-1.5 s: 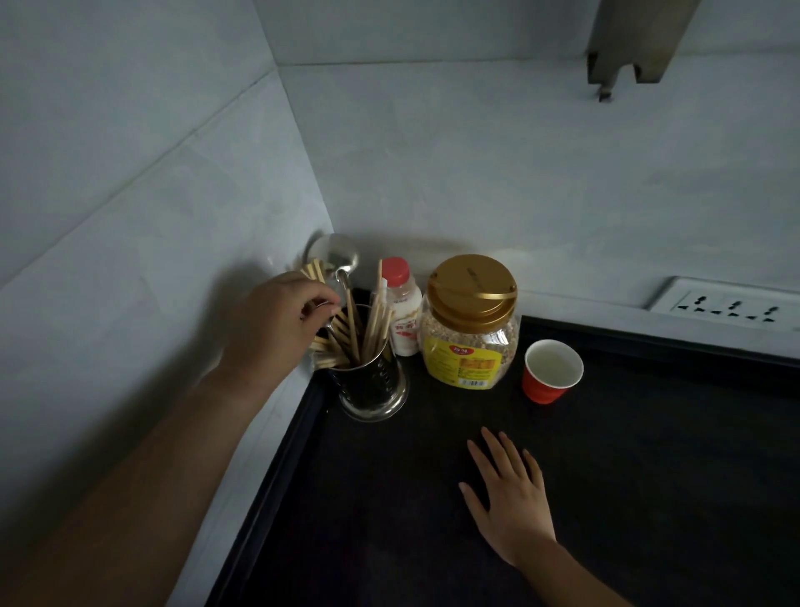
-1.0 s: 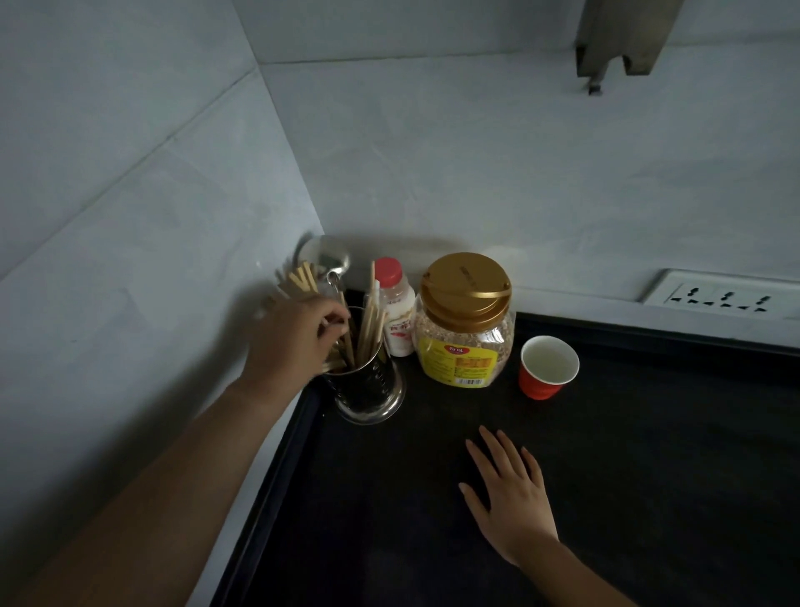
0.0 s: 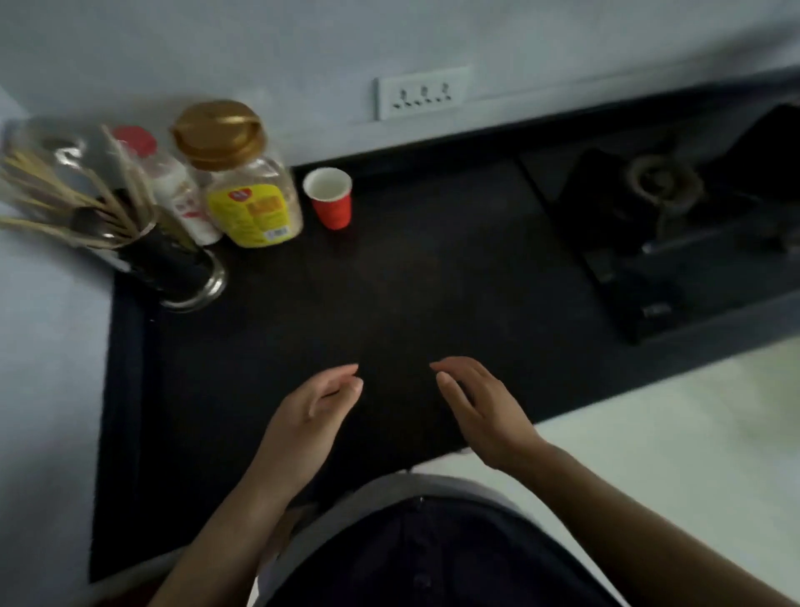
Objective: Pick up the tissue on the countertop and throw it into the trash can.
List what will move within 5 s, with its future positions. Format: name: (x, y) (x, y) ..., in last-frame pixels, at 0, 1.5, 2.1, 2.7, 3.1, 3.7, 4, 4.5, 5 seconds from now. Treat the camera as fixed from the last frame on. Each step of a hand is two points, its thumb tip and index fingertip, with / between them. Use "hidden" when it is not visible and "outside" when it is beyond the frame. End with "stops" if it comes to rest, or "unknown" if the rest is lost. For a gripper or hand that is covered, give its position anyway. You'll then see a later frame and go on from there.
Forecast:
left hand: (362, 381)/(367, 361) outside outside outside outside outside outside outside outside
right hand: (437, 373)/(427, 365) outside outside outside outside outside outside outside outside

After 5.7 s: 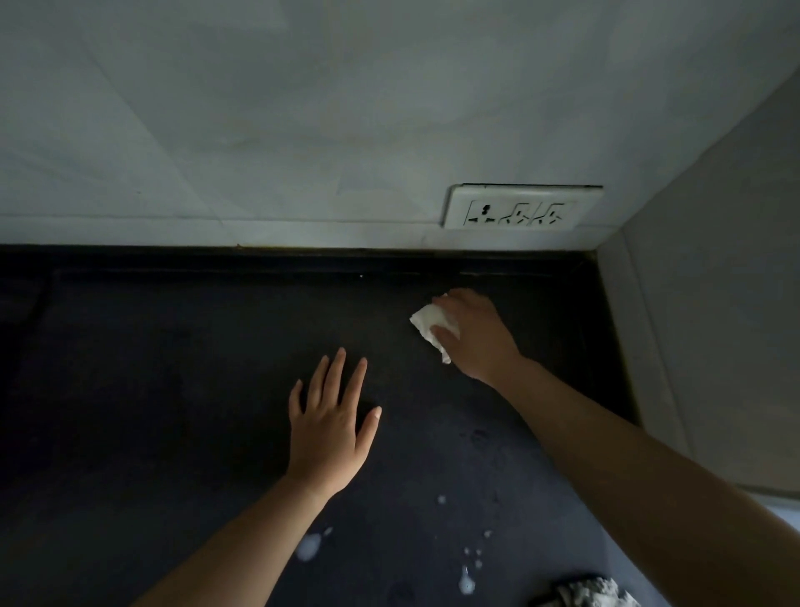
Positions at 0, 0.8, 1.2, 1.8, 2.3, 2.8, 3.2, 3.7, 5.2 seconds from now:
crumpled white tissue: (430, 323) (458, 503) outside outside hidden hidden hidden hidden outside
crumpled white tissue: (445, 350) (449, 553) outside outside hidden hidden hidden hidden outside
left hand: (374, 407)/(358, 366) (363, 482)/(355, 420) outside outside unknown
right hand: (435, 326)/(435, 293) (455, 526)/(469, 479) outside unknown

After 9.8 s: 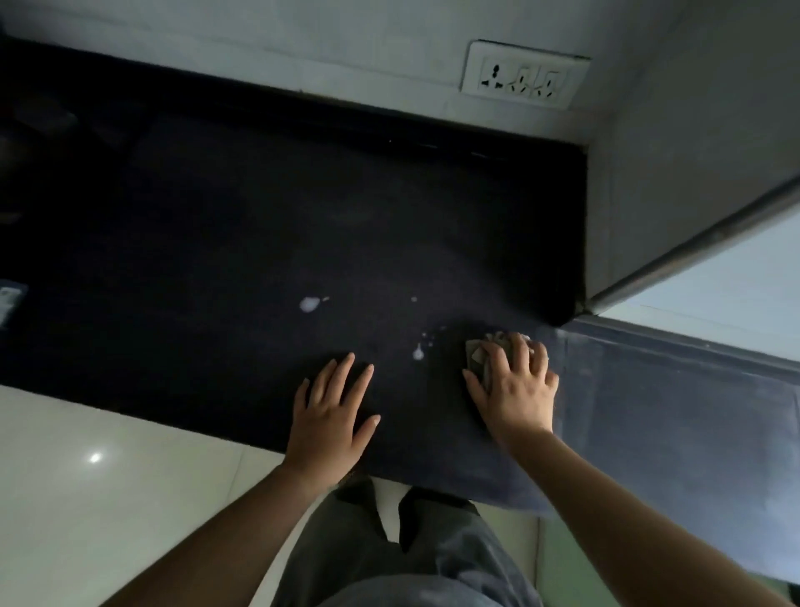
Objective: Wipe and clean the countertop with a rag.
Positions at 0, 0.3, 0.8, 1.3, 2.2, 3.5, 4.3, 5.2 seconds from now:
gray rag: (500, 357) (480, 339) (419, 303) (436, 305) (346, 277) (263, 278) (276, 308) (456, 394)
left hand: (376, 416)/(366, 372) (376, 416)/(367, 368) (376, 414)/(368, 368) (378, 414)/(368, 367) (235, 327)/(234, 290) (231, 329)/(234, 296) (231, 329)/(233, 295) (369, 396)/(385, 363)
right hand: (468, 370)/(489, 349) (453, 358)/(479, 322) (396, 317)/(414, 285) (411, 317)/(431, 289) (355, 278)/(390, 264) (274, 290)/(304, 275) (292, 324)/(323, 309) (459, 387)/(488, 381)

